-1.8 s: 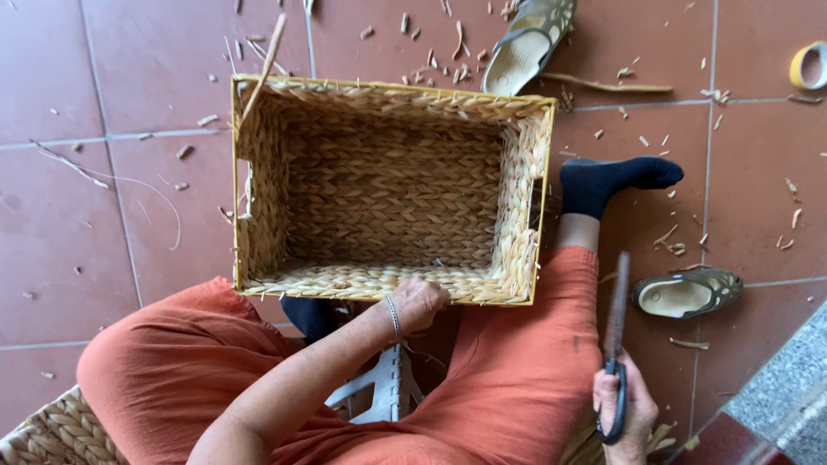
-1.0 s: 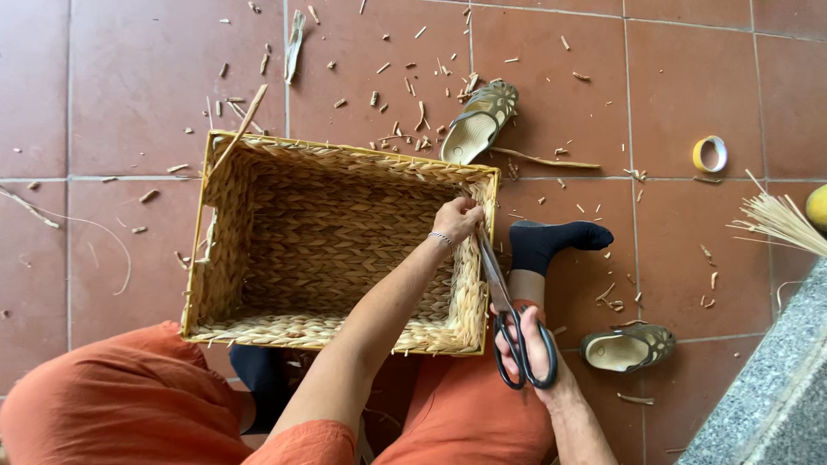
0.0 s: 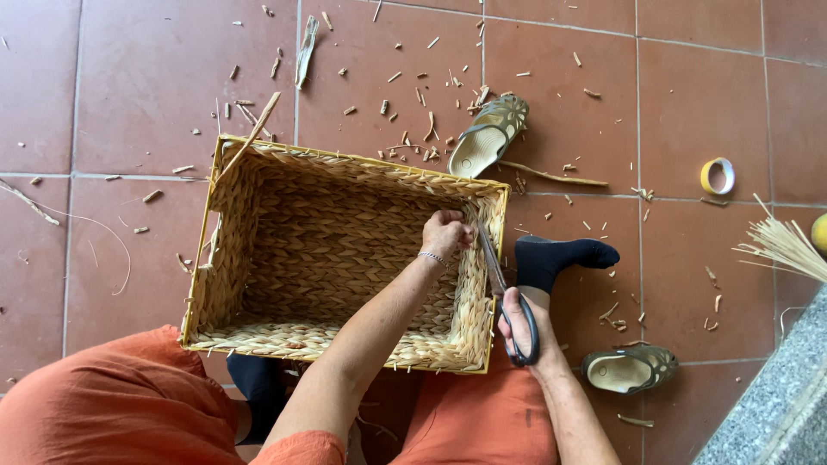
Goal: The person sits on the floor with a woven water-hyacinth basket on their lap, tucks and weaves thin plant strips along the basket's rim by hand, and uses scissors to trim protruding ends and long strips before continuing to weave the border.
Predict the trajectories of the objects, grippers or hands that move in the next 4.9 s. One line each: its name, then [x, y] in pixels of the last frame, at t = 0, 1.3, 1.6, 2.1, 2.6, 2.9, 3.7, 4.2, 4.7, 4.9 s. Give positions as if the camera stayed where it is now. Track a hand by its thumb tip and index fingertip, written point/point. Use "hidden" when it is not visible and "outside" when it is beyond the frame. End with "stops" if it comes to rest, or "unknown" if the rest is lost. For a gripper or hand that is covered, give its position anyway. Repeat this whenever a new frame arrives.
rectangular woven basket with yellow rim: [346, 252] [346, 252] [346, 252] [346, 252] [346, 252] [346, 252] [322, 262] [305, 258] stops
large black-handled scissors: [504, 294] [530, 264] [528, 263] [528, 267] [531, 272] [533, 294] [475, 345] [502, 422] [515, 413] [505, 403]
left hand: [464, 222]/[462, 215] [485, 199]/[490, 200] [485, 199]/[489, 201] [487, 201]/[492, 202] [459, 218]/[463, 215] [426, 266]/[423, 269] [249, 334]/[254, 328] [401, 334]/[402, 332] [450, 310]/[449, 317] [449, 314]/[447, 324]
right hand: [512, 289]/[499, 308] [532, 257]/[519, 276] [529, 256]/[518, 279] [533, 259]/[529, 295] [536, 274]/[527, 297] [526, 307]/[528, 287] [477, 347]/[465, 338] [512, 438]/[491, 413] [519, 414]/[528, 448] [510, 394]/[527, 442]

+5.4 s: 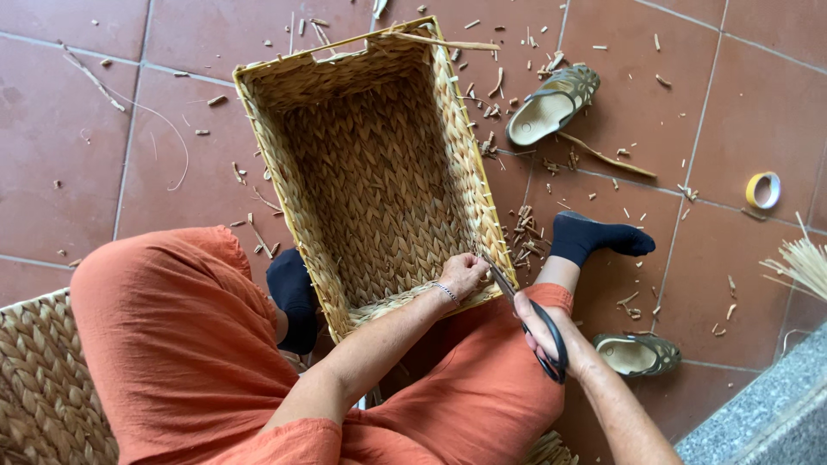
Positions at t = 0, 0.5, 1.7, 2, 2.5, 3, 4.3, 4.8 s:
rectangular woven basket with yellow rim: [375, 178] [375, 178] [390, 185] [389, 181] [378, 180] [374, 166] [388, 182] [388, 182]
large black-handled scissors: [525, 313] [525, 322] [519, 277] [523, 212] [521, 231] [480, 263] [424, 288] [440, 279]
left hand: [488, 262]/[483, 271] [438, 253]/[439, 247] [314, 223]/[282, 189] [305, 225]/[287, 182] [299, 225]/[287, 189] [318, 217]/[294, 176] [392, 291]/[394, 287] [380, 294]/[384, 284]
right hand: [522, 296]/[525, 333] [526, 326]/[519, 336] [519, 287]/[518, 261] [506, 224]/[520, 213] [507, 244]/[522, 226] [470, 291]/[488, 248] [415, 305]/[446, 289] [431, 302]/[454, 276]

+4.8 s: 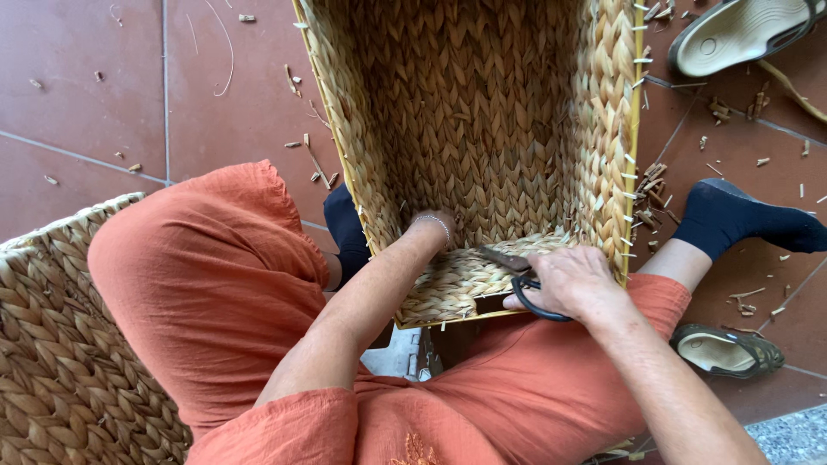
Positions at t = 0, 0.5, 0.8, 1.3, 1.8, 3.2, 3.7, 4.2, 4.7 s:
rectangular woven basket with yellow rim: [474, 127] [474, 127] [474, 127] [474, 127] [474, 127] [474, 127] [474, 127] [503, 140] [520, 187]
large black-handled scissors: [523, 274] [503, 281] [488, 280] [558, 252] [578, 207] [554, 231] [747, 281] [695, 234] [606, 355]
left hand: [442, 247]/[448, 234] [446, 252]/[447, 245] [471, 224]/[462, 227] [483, 157]/[492, 154] [567, 122]/[559, 111] [499, 127]/[501, 122] [395, 184]/[362, 144] [376, 158]/[373, 102] [448, 121]/[472, 80]
right hand: [507, 302]/[541, 270] [496, 315]/[520, 280] [476, 304]/[504, 281] [544, 261]/[548, 260] [585, 202]/[569, 235] [558, 235]/[540, 237] [668, 283]/[709, 276] [657, 246]/[674, 229] [594, 358]/[600, 336]

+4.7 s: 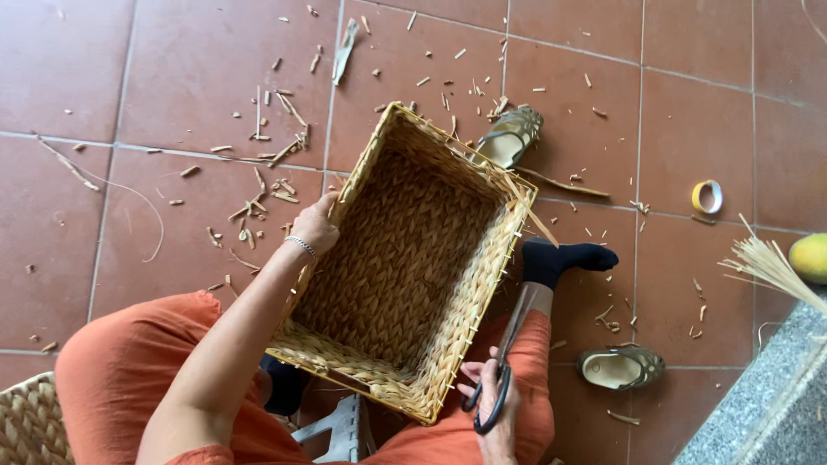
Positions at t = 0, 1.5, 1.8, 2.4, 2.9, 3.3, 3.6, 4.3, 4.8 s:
large black-handled scissors: [501, 359] [494, 246] [495, 241] [499, 242] [504, 244] [507, 242] [506, 247] [509, 246] [512, 245]
left hand: [333, 217]/[343, 191] [509, 199]/[505, 201] [513, 198]/[506, 202] [511, 200]/[506, 203] [512, 202]/[506, 205] [512, 204]/[505, 208] [513, 203]/[507, 206] stops
right hand: [491, 362]/[494, 349] [509, 242]/[484, 263] [510, 237]/[485, 259] [510, 235]/[488, 249] [514, 236]/[491, 248] [516, 233]/[494, 247] [514, 239]/[494, 250] stops

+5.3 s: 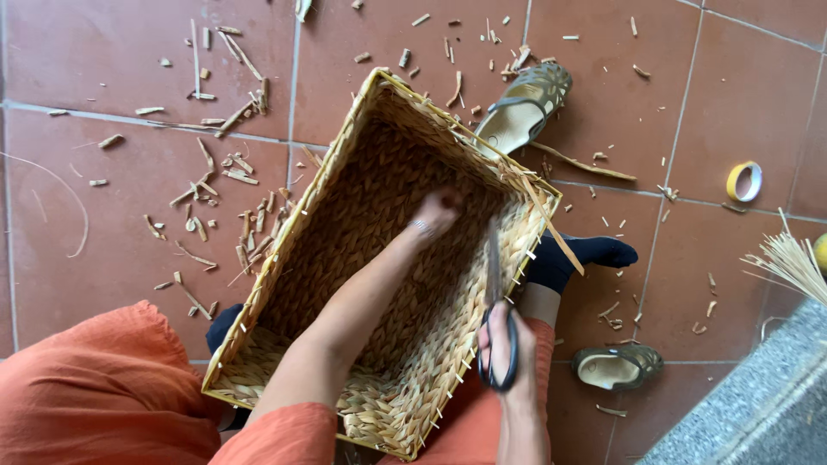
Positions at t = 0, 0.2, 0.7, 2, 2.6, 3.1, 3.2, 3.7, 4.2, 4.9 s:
rectangular woven basket with yellow rim: [384, 264] [384, 264] [384, 264] outside outside [352, 449] [347, 424] [361, 418] outside outside
large black-handled scissors: [495, 310] [489, 353] outside outside outside outside outside stops
left hand: [459, 210]/[462, 205] [424, 239]/[433, 232] [340, 325]/[340, 305] outside outside [297, 438]/[297, 426] [303, 400]/[300, 389] [317, 379]/[342, 365] outside outside
right hand: [503, 304]/[483, 321] [503, 356]/[478, 342] outside/[556, 450] outside outside outside outside outside outside outside

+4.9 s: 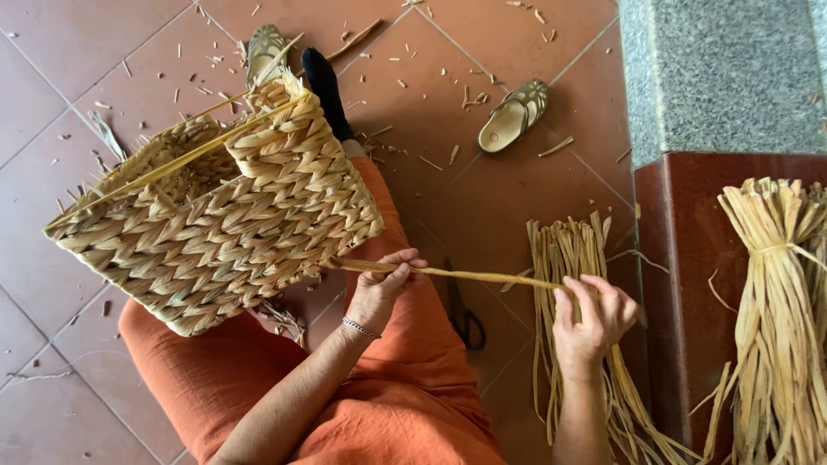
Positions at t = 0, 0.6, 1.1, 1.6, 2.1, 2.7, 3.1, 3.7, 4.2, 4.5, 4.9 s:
large black-handled scissors: [460, 310] [460, 310] [467, 313] [483, 299] [489, 292] [488, 297] [478, 287] [491, 325] [480, 322] [482, 322] [527, 276]
single dried water-hyacinth strip: [472, 276] [430, 245] [417, 235] [427, 246] [426, 251] [407, 250] [424, 285] [417, 255] [410, 272] [412, 279] [407, 281]
left hand: [403, 266]/[412, 253] [398, 244]/[414, 234] [383, 242]/[396, 240] [383, 252]/[396, 253] [379, 257]/[391, 257] [370, 255]/[381, 257] [418, 293]/[428, 287] [450, 246]/[468, 231] [459, 263]/[479, 274] [461, 271]/[474, 286] [464, 296]/[468, 293]
right hand: [565, 295]/[573, 294] [459, 309]/[474, 301] [463, 313]/[471, 295] [516, 316]/[475, 326] [521, 301]/[477, 300] [514, 300]/[494, 328] [507, 288]/[483, 322] [527, 350]/[498, 365] [526, 354]/[474, 350] [536, 355]/[469, 329] [527, 289]/[520, 270]

